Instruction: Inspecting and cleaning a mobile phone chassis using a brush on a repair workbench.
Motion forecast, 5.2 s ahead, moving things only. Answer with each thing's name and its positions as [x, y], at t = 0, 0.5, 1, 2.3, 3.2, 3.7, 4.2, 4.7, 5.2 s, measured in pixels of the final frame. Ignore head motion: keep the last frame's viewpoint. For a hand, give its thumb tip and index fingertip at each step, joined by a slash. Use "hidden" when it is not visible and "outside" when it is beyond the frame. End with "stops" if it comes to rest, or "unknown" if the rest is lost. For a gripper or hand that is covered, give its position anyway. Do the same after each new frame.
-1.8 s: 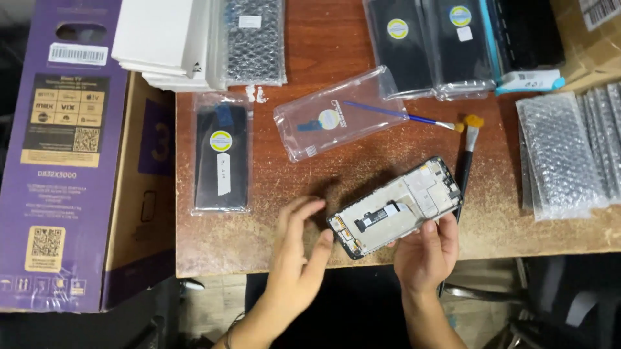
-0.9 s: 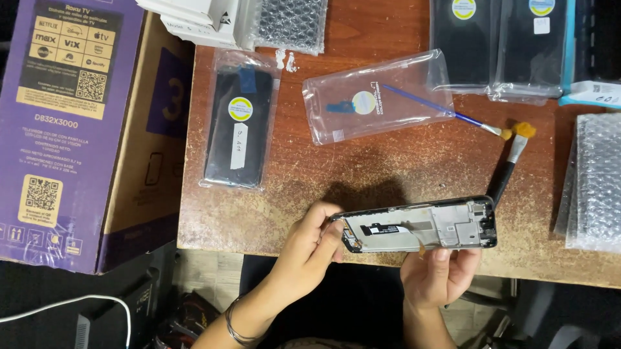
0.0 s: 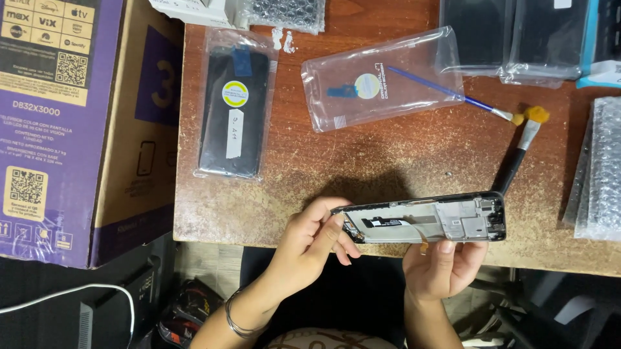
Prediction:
right hand: [449, 244]/[474, 221] [450, 243]/[476, 221] [448, 246]/[474, 223] [449, 241]/[472, 217] [449, 232]/[478, 210] [454, 226]/[486, 208] [446, 236]/[470, 217] stops

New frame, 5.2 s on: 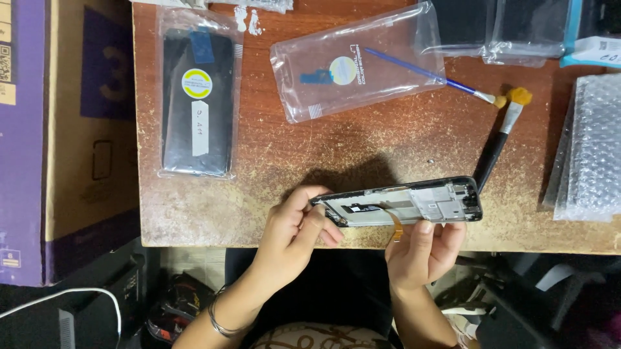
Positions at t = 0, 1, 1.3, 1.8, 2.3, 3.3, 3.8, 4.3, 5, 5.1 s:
left hand: [321, 210]/[332, 198] [320, 207]/[331, 195] [320, 208]/[331, 196] [325, 210]/[332, 195] [319, 210]/[327, 182] [316, 206]/[316, 179] [318, 204]/[317, 178] [317, 201]/[318, 182] stops
right hand: [428, 226]/[451, 203] [427, 230]/[450, 208] [427, 231]/[451, 208] [428, 226]/[450, 201] [423, 225]/[448, 200] [421, 222]/[442, 196] [418, 224]/[444, 197] [419, 217]/[442, 196] stops

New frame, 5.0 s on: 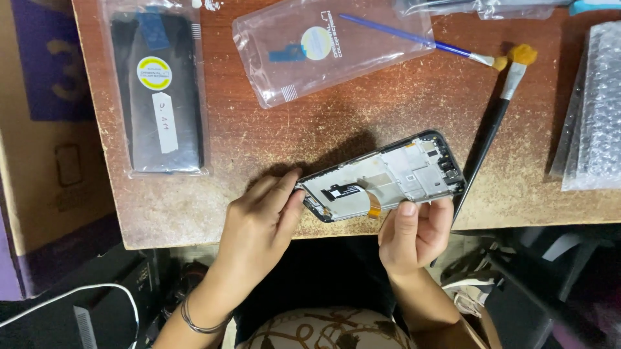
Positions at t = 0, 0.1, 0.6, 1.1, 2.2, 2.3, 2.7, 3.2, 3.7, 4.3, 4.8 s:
phone chassis with flex cable: [381, 178] [381, 178] [380, 178] [378, 177] [360, 207] [344, 224] [313, 303] [327, 290] [327, 289] [328, 278] [326, 269]
left hand: [302, 193]/[302, 170] [300, 193]/[302, 171] [296, 191]/[297, 174] [295, 194]/[298, 169] [296, 242]/[291, 193] [277, 246]/[281, 204] [320, 291]/[318, 259] [333, 286]/[326, 259] [331, 286]/[325, 260] [328, 278]/[324, 249] [327, 280]/[323, 249]
right hand: [411, 196]/[437, 173] [411, 196]/[437, 173] [410, 196]/[433, 175] [410, 197]/[432, 176] [392, 226]/[387, 207] [375, 259]/[355, 254] [338, 292]/[340, 273] [336, 278]/[342, 264] [332, 281]/[338, 264] [333, 276]/[335, 267] [326, 278]/[336, 265]

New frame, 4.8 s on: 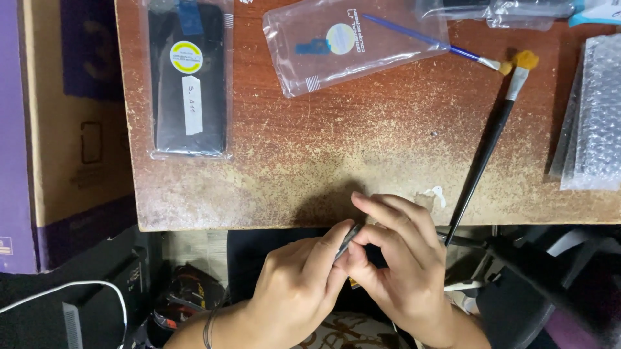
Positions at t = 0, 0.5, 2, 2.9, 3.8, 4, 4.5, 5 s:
phone chassis with flex cable: [348, 242] [342, 239] [349, 236] [358, 194] [330, 200] [343, 210] [350, 224] [348, 232]
thin blue-handled brush: [438, 44] [438, 44] [438, 44] [438, 44] [438, 44] [449, 39] outside outside
empty clear plastic sleeve with round sticker: [355, 37] [355, 37] [355, 37] [355, 37] [355, 37] [355, 37] [458, 31] [504, 85]
left hand: [347, 256]/[345, 225] [342, 245]/[341, 219] [341, 222]/[336, 183] [300, 204]/[315, 157] [301, 238]/[312, 185] [309, 242]/[322, 188] [309, 265]/[323, 203] [320, 273]/[330, 209]
right hand: [352, 246]/[358, 239] [353, 235]/[355, 230] [423, 256]/[412, 250] [509, 255]/[509, 224] [499, 131]/[501, 109] [488, 67]/[487, 46] outside [451, 258]/[446, 241]

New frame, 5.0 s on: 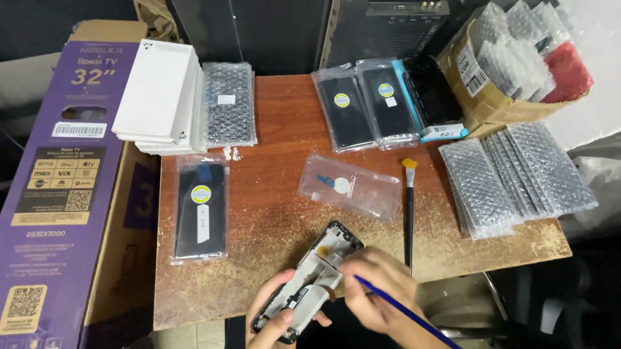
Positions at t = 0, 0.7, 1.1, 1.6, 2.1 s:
phone chassis with flex cable: [308, 282] [294, 278] [294, 277] [287, 280] [291, 290]
thin blue-handled brush: [393, 302] [417, 284] [424, 287] [445, 275] [489, 280]
left hand: [291, 312]/[295, 271] [279, 309]/[282, 277] [275, 310]/[277, 278] [259, 312]/[263, 285] [257, 321]/[260, 294]
right hand: [350, 269]/[348, 262] [368, 252]/[360, 256] [359, 252]/[351, 249] [379, 248]/[371, 247] [392, 271]/[383, 273]

